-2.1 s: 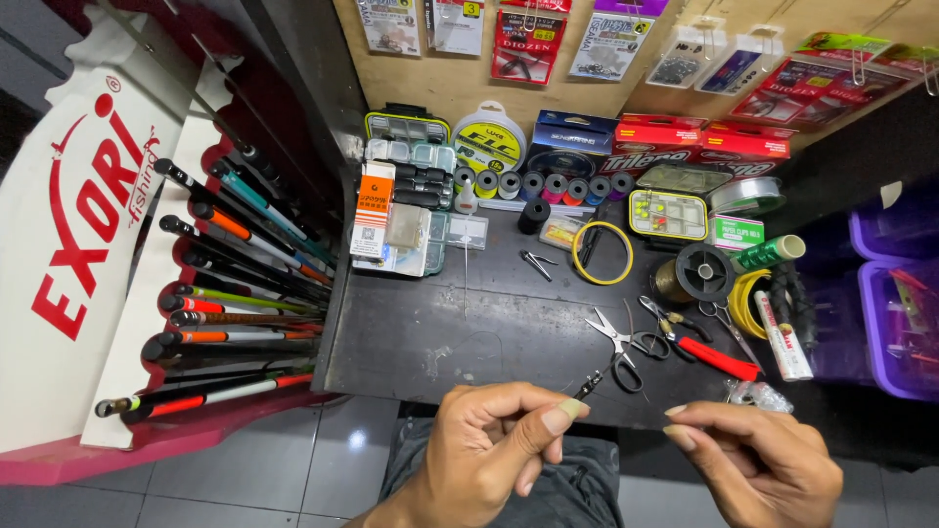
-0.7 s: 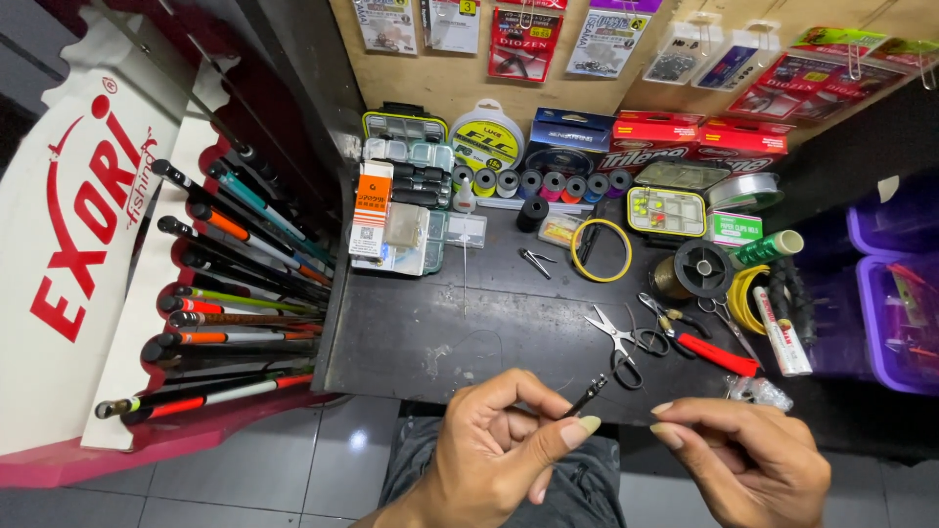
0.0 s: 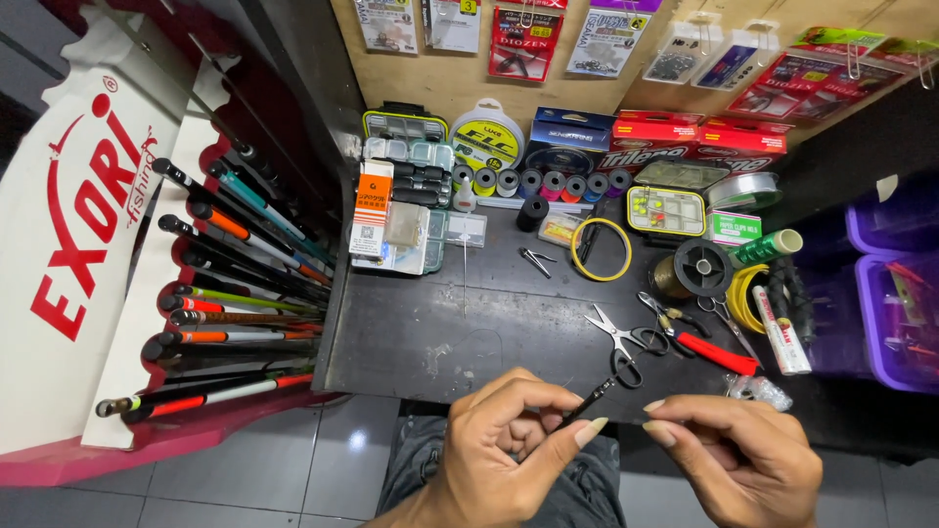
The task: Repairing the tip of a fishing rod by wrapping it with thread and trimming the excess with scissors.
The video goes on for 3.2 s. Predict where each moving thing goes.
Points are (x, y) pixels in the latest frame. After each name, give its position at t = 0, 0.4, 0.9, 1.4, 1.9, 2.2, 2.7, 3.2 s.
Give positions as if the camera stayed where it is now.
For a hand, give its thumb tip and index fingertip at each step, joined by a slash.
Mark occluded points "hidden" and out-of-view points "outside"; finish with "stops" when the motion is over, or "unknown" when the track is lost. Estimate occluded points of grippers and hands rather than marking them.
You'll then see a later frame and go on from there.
black fishing rod tip with red cord: (588, 400) (588, 399) (593, 374) (577, 363) (569, 355) (574, 356) (595, 365) (618, 397)
thin black wrapping thread: (627, 422) (620, 421) (608, 389) (596, 382) (584, 375) (576, 371) (665, 359) (589, 337)
left hand: (591, 429)/(578, 409) (586, 415)/(574, 381) (564, 407)/(583, 379) (556, 400)/(567, 370) (547, 393)/(559, 364) (552, 395)/(563, 362) (577, 400)/(587, 370) (600, 429)/(611, 399)
right hand: (652, 422)/(659, 410) (646, 422)/(653, 403) (645, 426)/(622, 392) (611, 391)/(584, 360) (603, 377)/(586, 339) (580, 386)/(576, 371) (736, 360)/(732, 362) (561, 274)/(565, 282)

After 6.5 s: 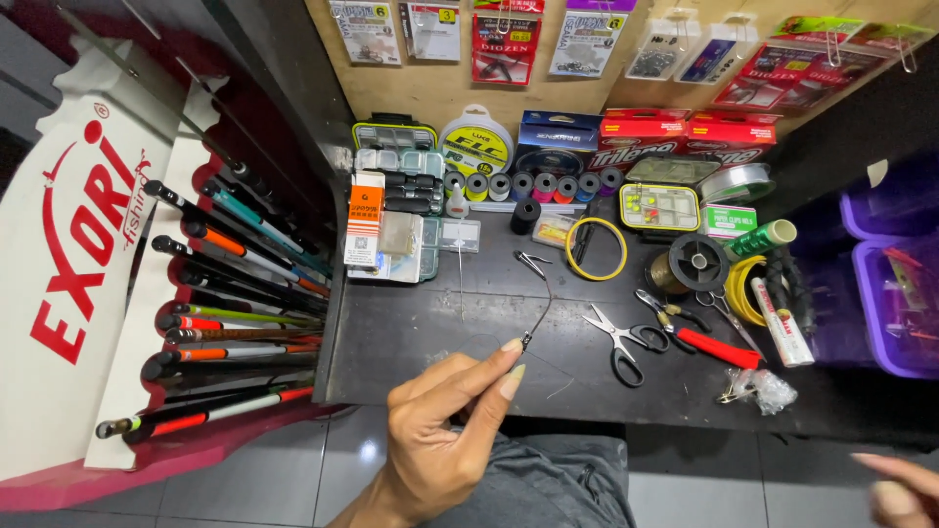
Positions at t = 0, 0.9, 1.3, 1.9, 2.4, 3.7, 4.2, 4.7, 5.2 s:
black fishing rod tip with red cord: (525, 340) (518, 337) (517, 339) (534, 349) (546, 352) (551, 356) (552, 365) (547, 377) (547, 380)
thin black wrapping thread: (559, 386) (557, 387) (556, 386) (555, 381) (556, 358) (573, 374) (579, 380) stops
left hand: (513, 382)/(517, 345) (507, 376)/(509, 339) (505, 378)/(508, 341) (521, 388)/(528, 354) (528, 390)/(535, 360) (534, 390)/(543, 364) (536, 403)/(545, 366) (540, 411)/(544, 364) (543, 411)/(534, 410)
right hand: (882, 490)/(850, 459) (527, 448)/(594, 382) (571, 453)/(640, 396) (578, 406)/(648, 303) (574, 364)/(554, 340) (606, 387)/(617, 311) (615, 385)/(626, 305) (617, 385)/(627, 306) (611, 385)/(619, 306)

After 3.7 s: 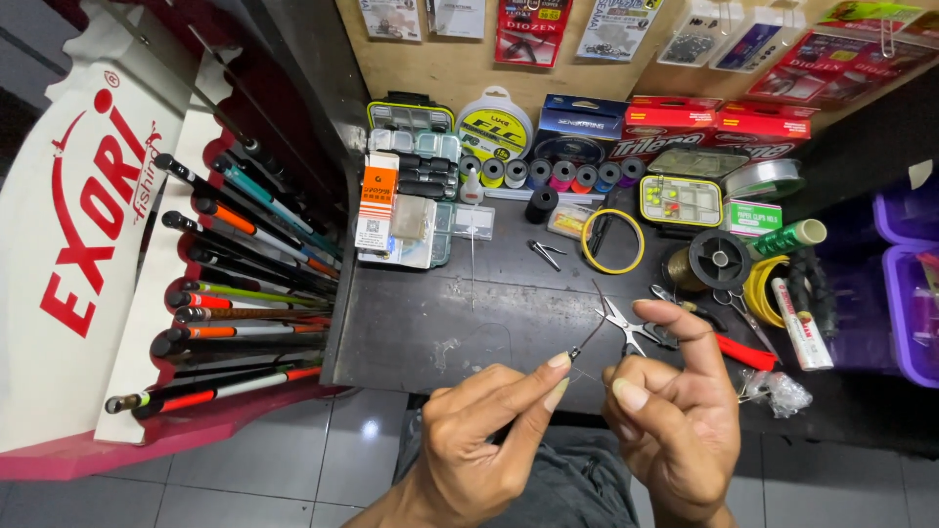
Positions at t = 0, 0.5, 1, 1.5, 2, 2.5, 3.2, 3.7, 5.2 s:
black fishing rod tip with red cord: (574, 353) (574, 363) (567, 375) (567, 378) (569, 381) (573, 386) (577, 384) (586, 372) (574, 358)
thin black wrapping thread: (594, 373) (600, 379) (599, 385) (596, 385) (595, 385) (597, 386) (597, 383) (598, 379) (607, 312)
left hand: (553, 388)/(565, 362) (555, 402)/(567, 364) (559, 410)/(565, 361) (561, 410)/(552, 408) (556, 406)/(564, 415) (569, 419)/(559, 412) (566, 410)/(561, 372) (566, 407)/(577, 375) (556, 392)/(566, 361)
right hand: (628, 388)/(642, 309) (637, 386)/(651, 303) (639, 386)/(652, 304) (633, 386)/(644, 303) (627, 385)/(640, 303) (624, 387)/(635, 304) (621, 385)/(633, 303) (618, 381)/(628, 304) (651, 266)/(625, 281)

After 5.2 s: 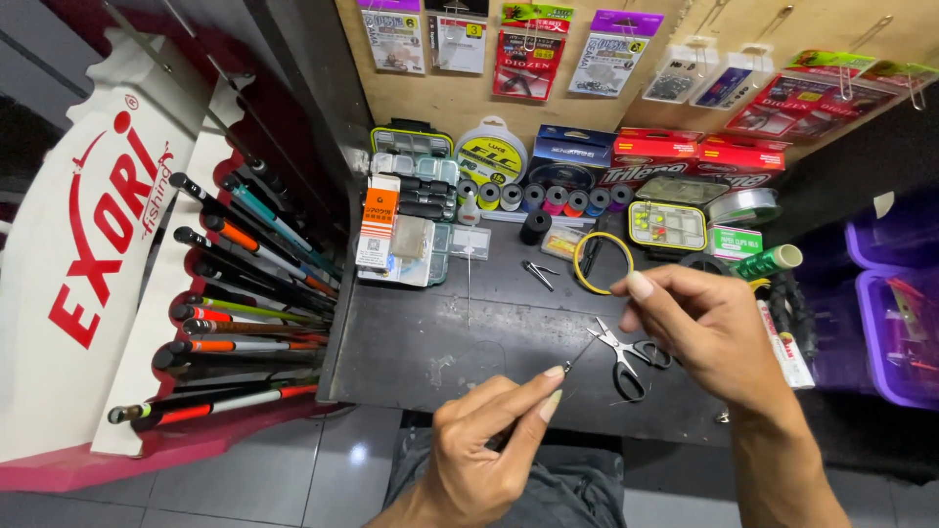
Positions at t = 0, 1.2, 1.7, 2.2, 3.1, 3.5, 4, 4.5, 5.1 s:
black fishing rod tip with red cord: (565, 368) (579, 362) (577, 361) (575, 367) (569, 386) (564, 391) (563, 394) (574, 382) (573, 375)
thin black wrapping thread: (596, 326) (589, 377) (587, 381) (599, 388) (598, 397) (597, 397) (598, 397) (596, 396) (587, 391)
left hand: (548, 401)/(557, 371) (564, 400)/(573, 367) (563, 400)/(571, 367) (561, 405)/(570, 373) (551, 415)/(566, 373) (567, 420)/(555, 414) (561, 413)/(554, 388) (557, 409)/(559, 382) (547, 409)/(562, 381)
right hand: (635, 283)/(612, 297) (623, 390)/(602, 389) (615, 397)/(602, 389) (634, 408)/(631, 398) (628, 415)/(628, 402) (627, 415)/(630, 403) (624, 415)/(627, 402) (626, 413)/(624, 400) (617, 413)/(609, 402)

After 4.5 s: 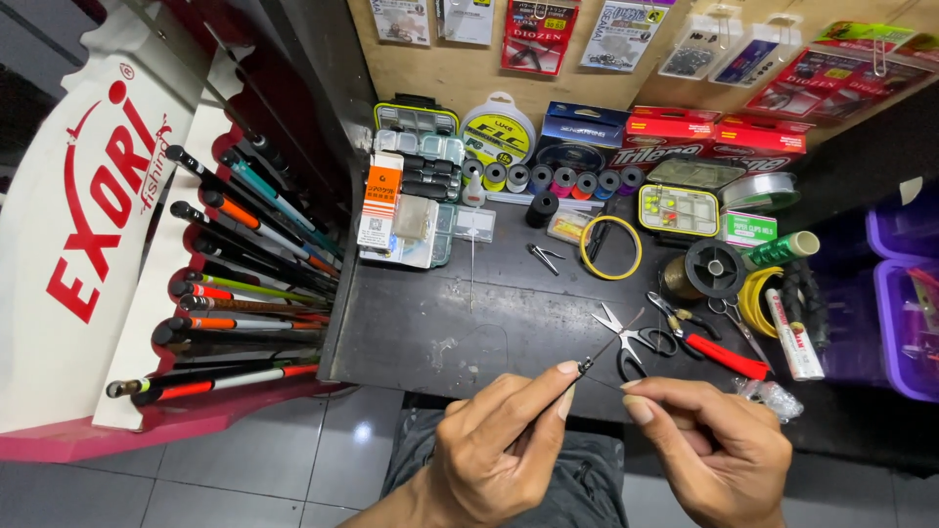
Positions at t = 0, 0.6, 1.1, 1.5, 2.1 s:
black fishing rod tip with red cord: (581, 368) (580, 360) (571, 357) (557, 347) (559, 347)
thin black wrapping thread: (603, 383) (595, 378) (581, 378) (572, 393) (571, 370)
left hand: (563, 395)/(566, 368) (552, 395)/(569, 366) (546, 391)/(561, 361) (535, 380)/(548, 354) (538, 382)/(548, 352)
right hand: (633, 401)/(632, 388) (624, 400)/(616, 389) (599, 389)/(564, 367) (606, 397)/(588, 398) (587, 382)/(583, 366)

